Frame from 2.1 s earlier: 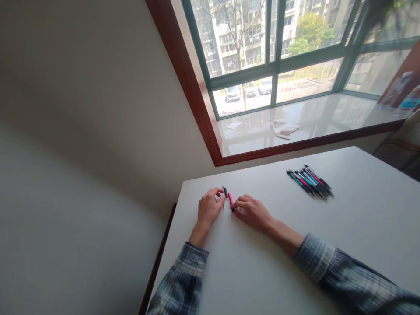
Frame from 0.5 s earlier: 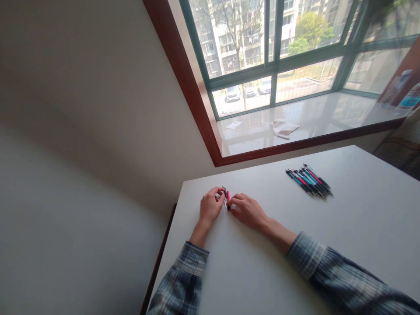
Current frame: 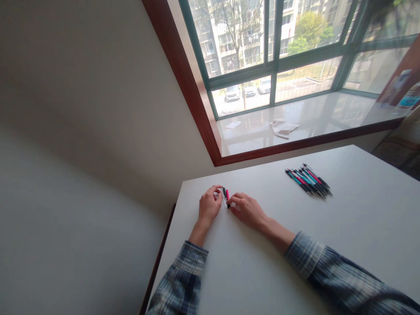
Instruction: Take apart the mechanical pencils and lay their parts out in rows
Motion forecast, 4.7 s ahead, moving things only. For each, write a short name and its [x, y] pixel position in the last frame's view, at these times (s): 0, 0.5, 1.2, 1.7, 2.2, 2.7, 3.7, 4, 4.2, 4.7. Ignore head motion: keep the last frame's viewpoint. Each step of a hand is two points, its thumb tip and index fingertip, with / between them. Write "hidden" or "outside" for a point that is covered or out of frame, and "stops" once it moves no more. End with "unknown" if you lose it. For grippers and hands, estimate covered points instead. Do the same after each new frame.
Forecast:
left hand: [220, 194]/[223, 189] [220, 194]/[222, 188] [224, 205]/[223, 184] [223, 202]/[222, 183] [225, 200]/[223, 182] [224, 197]/[222, 183] [220, 198]/[221, 184] stops

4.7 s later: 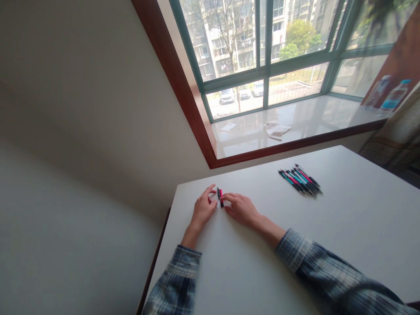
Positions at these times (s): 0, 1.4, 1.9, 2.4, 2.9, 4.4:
left hand: [214, 201]/[216, 185] [213, 200]/[216, 187] [206, 196]/[211, 185] [207, 197]/[214, 189] [215, 196]/[222, 191] [225, 197]/[229, 188]
right hand: [229, 208]/[220, 201] [229, 209]/[220, 202] [229, 209]/[220, 202] [262, 179]/[256, 173] [283, 175]/[282, 173] [244, 194]/[249, 193]

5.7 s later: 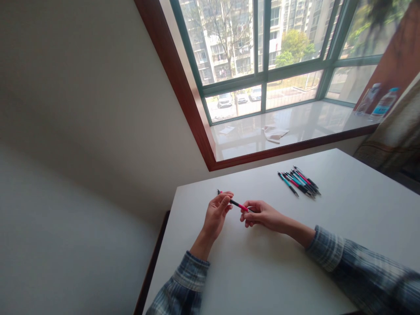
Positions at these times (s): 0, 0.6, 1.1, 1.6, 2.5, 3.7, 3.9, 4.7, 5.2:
black pencil grip section: [235, 203] [239, 208] [242, 201] [242, 200] [242, 194] [239, 206] [237, 201] [237, 204] [239, 205]
small metal pencil tip cone: [229, 199] [230, 201] [230, 191] [233, 187] stops
left hand: [229, 197]/[231, 199] [229, 199]/[232, 198] [231, 191]/[232, 189] [231, 188]/[236, 186] [237, 200]/[238, 192] [236, 201]/[241, 207] [234, 199]/[241, 197] [239, 204]/[237, 202] [240, 203]/[234, 206]
right hand: [244, 218]/[243, 214] [243, 221]/[246, 218] [246, 215]/[249, 213] [245, 214]/[248, 212] [249, 202]/[241, 206] [241, 217]/[240, 222] [243, 210]/[241, 216] [243, 215]/[246, 215] [242, 216]/[247, 215]

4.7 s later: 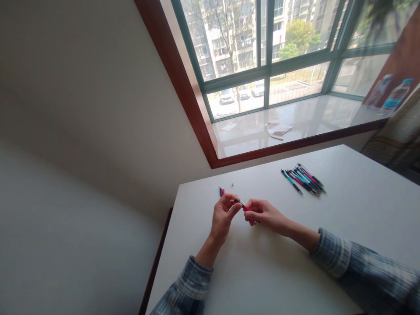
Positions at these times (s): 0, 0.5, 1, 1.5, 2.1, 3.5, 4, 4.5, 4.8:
pink and black mechanical pencil: [247, 210] [249, 210] [249, 213] [250, 211] [261, 204] [242, 190] [240, 191] [241, 188] [242, 188]
black pencil grip section: [239, 203] [241, 204] [240, 206] [235, 204] [234, 204] [237, 189] [235, 188] [237, 187] [238, 187]
thin white pencil lead tube: hidden hidden hidden [241, 207] [253, 191] [234, 184] stops
left hand: [241, 204]/[239, 201] [241, 203]/[235, 205] [237, 202]/[238, 201] [232, 198]/[229, 207] [234, 200]/[229, 191] [228, 197]/[228, 196] [229, 198]/[229, 197] stops
right hand: [245, 214]/[247, 214] [244, 215]/[248, 214] [245, 207]/[240, 217] [242, 214]/[247, 213] [246, 206]/[248, 207] [240, 193]/[240, 192] [239, 194]/[239, 194] [240, 192]/[239, 192] [241, 191]/[240, 190]

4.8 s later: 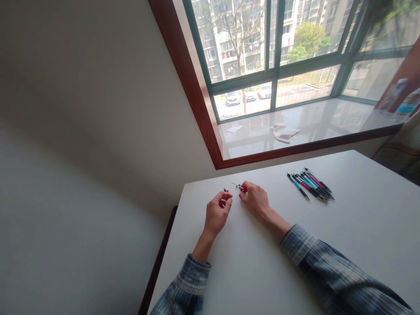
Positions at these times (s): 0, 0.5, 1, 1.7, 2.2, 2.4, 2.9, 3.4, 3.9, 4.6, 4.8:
pink and black mechanical pencil: [244, 190] [242, 191] [241, 192] [243, 191] [236, 197] [236, 197] [238, 197] [239, 198] [252, 186] hidden hidden
thin white pencil lead tube: [236, 185] [234, 186] [233, 186] [235, 186] [228, 193] [228, 193] [226, 190] [222, 192] [220, 192] [216, 191] [217, 190]
left hand: [232, 199]/[233, 199] [232, 198]/[232, 198] [232, 198]/[233, 198] [231, 198]/[232, 197] [227, 192]/[228, 191] [224, 192]/[225, 190] [216, 189]/[216, 188] [217, 189]/[217, 189] [213, 189]/[214, 190] [209, 189]/[208, 190] [210, 188]/[210, 190]
right hand: [243, 192]/[243, 191] [241, 194]/[241, 194] [241, 195]/[240, 195] [240, 194]/[241, 194] [233, 196]/[232, 201] [233, 196]/[231, 199] [235, 195]/[232, 198] [234, 196]/[231, 198] [245, 183]/[244, 184] [232, 186]/[233, 184] [232, 185]/[233, 185]

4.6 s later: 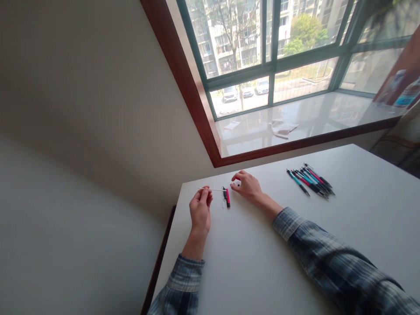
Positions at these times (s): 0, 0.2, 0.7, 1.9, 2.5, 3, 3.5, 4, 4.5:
pink and black mechanical pencil: hidden hidden hidden [247, 185] [246, 202] [245, 202] [241, 199] [256, 189] [244, 199]
thin white pencil lead tube: [216, 190] [217, 188] [220, 191] [221, 195] [231, 201] [236, 197] [240, 192] [239, 196] [239, 196]
left hand: [209, 188]/[207, 189] [210, 187]/[209, 189] [212, 188]/[211, 190] [215, 190]/[214, 192] [226, 193]/[227, 194] [224, 191]/[221, 185] [227, 190]/[223, 186] [229, 193]/[225, 194] [239, 197]/[235, 200]
right hand: [233, 184]/[233, 182] [233, 183]/[233, 183] [236, 184]/[235, 184] [244, 187]/[242, 187] [239, 203]/[241, 207] [245, 203]/[246, 206] [242, 199]/[242, 201] [249, 188]/[250, 191] [236, 201]/[240, 205]

